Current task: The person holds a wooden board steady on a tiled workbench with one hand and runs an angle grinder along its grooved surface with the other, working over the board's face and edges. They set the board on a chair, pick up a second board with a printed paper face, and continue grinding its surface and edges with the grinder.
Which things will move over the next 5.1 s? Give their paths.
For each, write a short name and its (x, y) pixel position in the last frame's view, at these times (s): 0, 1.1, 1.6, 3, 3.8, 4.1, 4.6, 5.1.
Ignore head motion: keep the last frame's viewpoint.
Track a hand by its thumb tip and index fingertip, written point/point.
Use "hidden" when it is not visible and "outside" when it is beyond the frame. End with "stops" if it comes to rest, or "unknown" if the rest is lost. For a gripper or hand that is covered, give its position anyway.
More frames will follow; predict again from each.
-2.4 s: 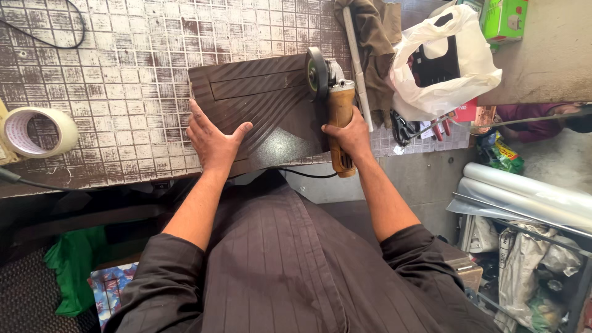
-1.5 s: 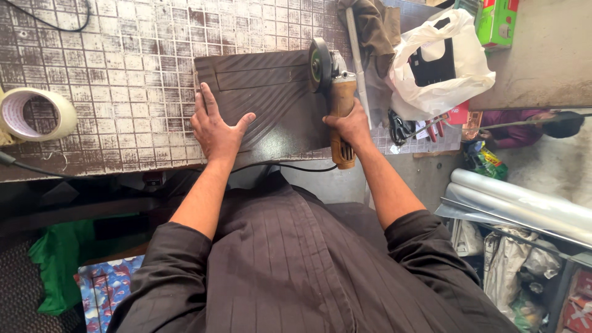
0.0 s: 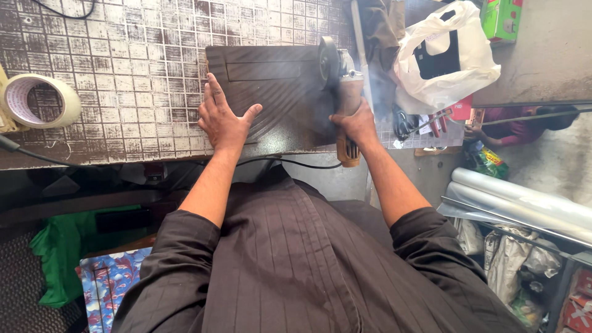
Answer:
dark brown grooved wooden board: (273, 100) (265, 80) (264, 74) (271, 70) (273, 70) (274, 70) stops
yellow angle grinder with green disc: (348, 96) (363, 133) (349, 139) (348, 124) (344, 131) (340, 120) stops
left hand: (263, 109)/(209, 75) (281, 62)/outside (283, 150)/(266, 108) (286, 143)/(272, 104) (288, 142)/(273, 102) stops
right hand: (332, 117)/(349, 103) (347, 152)/(362, 137) (336, 159)/(349, 142) (337, 146)/(351, 128) (331, 154)/(343, 137) (328, 143)/(344, 128) stops

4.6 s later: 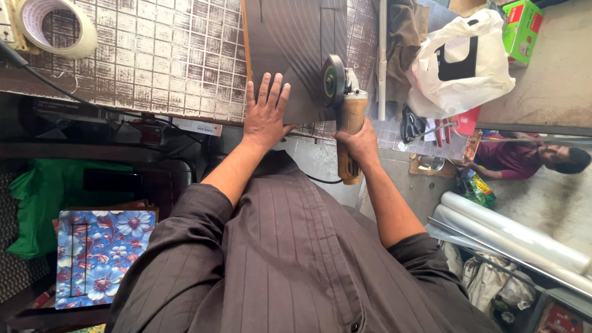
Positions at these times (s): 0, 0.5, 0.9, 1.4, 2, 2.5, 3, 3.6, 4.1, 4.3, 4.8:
yellow angle grinder with green disc: (351, 113) (350, 114) (352, 121) (351, 121) (350, 85) (351, 61) (364, 98) (340, 90) (314, 72) stops
left hand: (297, 127)/(287, 83) (298, 128)/(287, 83) (299, 127)/(288, 83) (298, 127)/(289, 83) (297, 128)/(289, 81) (298, 128)/(289, 82) (287, 90)/(244, 50) (274, 57)/(239, 3) (282, 123)/(274, 111) (314, 141)/(301, 118) (321, 137)/(305, 126)
right hand: (336, 134)/(352, 121) (337, 135)/(352, 120) (337, 141)/(354, 128) (337, 141)/(351, 127) (333, 105)/(346, 95) (332, 79)/(343, 72) (347, 115)/(358, 104) (322, 109)/(336, 95) (296, 92)/(317, 78) (298, 89)/(323, 73) (297, 92)/(320, 77)

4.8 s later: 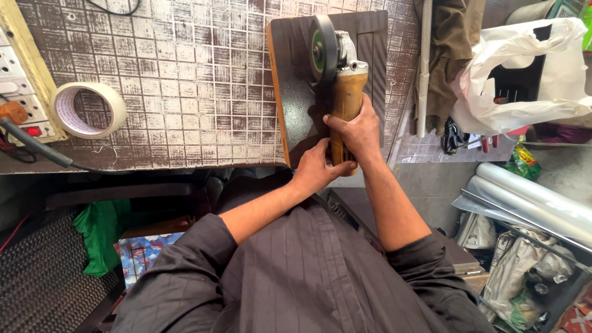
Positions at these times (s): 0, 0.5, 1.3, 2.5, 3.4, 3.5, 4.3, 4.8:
yellow angle grinder with green disc: (346, 93) (349, 91) (349, 87) (351, 83) (355, 76) stops
left hand: (355, 166)/(337, 148) (357, 166)/(338, 148) (319, 168)/(299, 132) (316, 164)/(284, 116) (317, 157)/(288, 109) stops
right hand: (327, 118)/(351, 95) (329, 117)/(351, 95) (330, 113)/(350, 93) (333, 109)/(352, 90) (335, 102)/(352, 82) stops

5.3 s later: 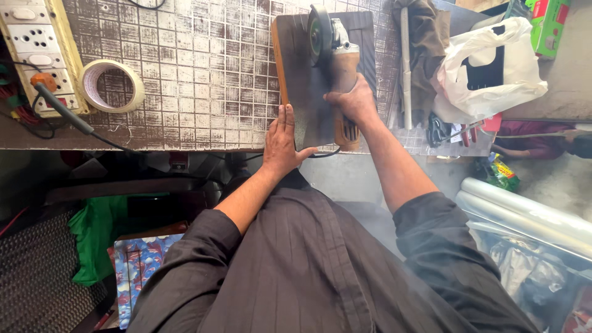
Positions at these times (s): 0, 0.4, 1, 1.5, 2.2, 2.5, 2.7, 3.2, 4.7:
dark brown grooved wooden board: (326, 80) (327, 79) (288, 49) (330, 106) (331, 110) (328, 110) (326, 110) (327, 110) (336, 108)
yellow angle grinder with green disc: (344, 73) (361, 68) (436, 173) (397, 137) (402, 123) (400, 124) (397, 125) (395, 124) (401, 111)
left hand: (315, 152)/(286, 104) (312, 147)/(283, 96) (278, 27)/outside (319, 95)/(312, 57) (350, 137)/(342, 94) (327, 133)/(317, 79) (326, 133)/(315, 80) (326, 133)/(315, 80) (328, 127)/(321, 74)
right hand: (326, 96)/(343, 80) (347, 92)/(358, 76) (420, 188)/(423, 172) (377, 150)/(391, 139) (383, 141)/(397, 130) (382, 140)/(395, 128) (381, 141)/(393, 130) (378, 140)/(392, 130) (380, 126)/(397, 117)

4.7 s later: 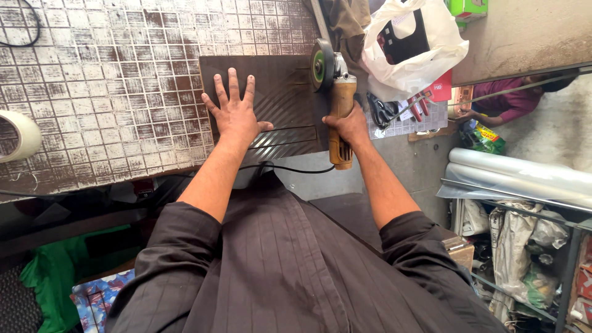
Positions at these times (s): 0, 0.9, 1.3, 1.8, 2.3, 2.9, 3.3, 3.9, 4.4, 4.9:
yellow angle grinder with green disc: (341, 99) (343, 107) (343, 102) (343, 103) (342, 105) (352, 105) (328, 119) (324, 136) (304, 135) (342, 127)
left hand: (272, 129)/(250, 76) (273, 128)/(252, 74) (274, 128)/(253, 75) (275, 128)/(253, 74) (275, 127)/(253, 74) (306, 144)/(280, 105) (322, 181)/(320, 163) (314, 195)/(313, 172) (297, 196)/(292, 170) (319, 186)/(304, 151)
right hand: (323, 118)/(341, 105) (325, 126)/(342, 111) (324, 120)/(343, 106) (324, 122)/(342, 108) (325, 123)/(345, 109) (333, 122)/(346, 107) (309, 133)/(318, 124) (316, 141)/(310, 142) (295, 144)/(289, 144) (330, 142)/(332, 136)

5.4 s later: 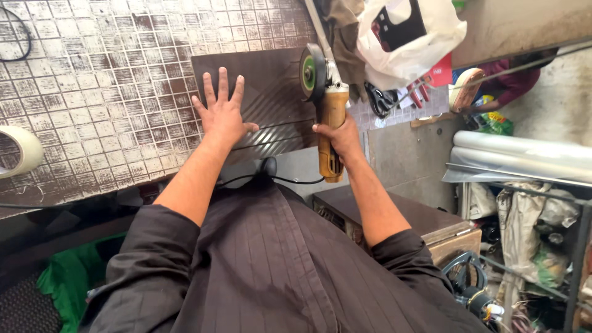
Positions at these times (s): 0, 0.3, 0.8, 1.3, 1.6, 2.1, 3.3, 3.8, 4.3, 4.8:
yellow angle grinder with green disc: (331, 108) (333, 107) (327, 109) (329, 110) (329, 109) (327, 109) (330, 94) (331, 93) (332, 96) (332, 97)
right hand: (315, 127)/(326, 113) (317, 127)/(328, 114) (311, 128)/(324, 115) (312, 128)/(325, 115) (313, 128)/(324, 116) (312, 127)/(324, 116) (313, 113)/(324, 101) (313, 111)/(324, 101) (315, 115)/(326, 104) (315, 116)/(328, 105)

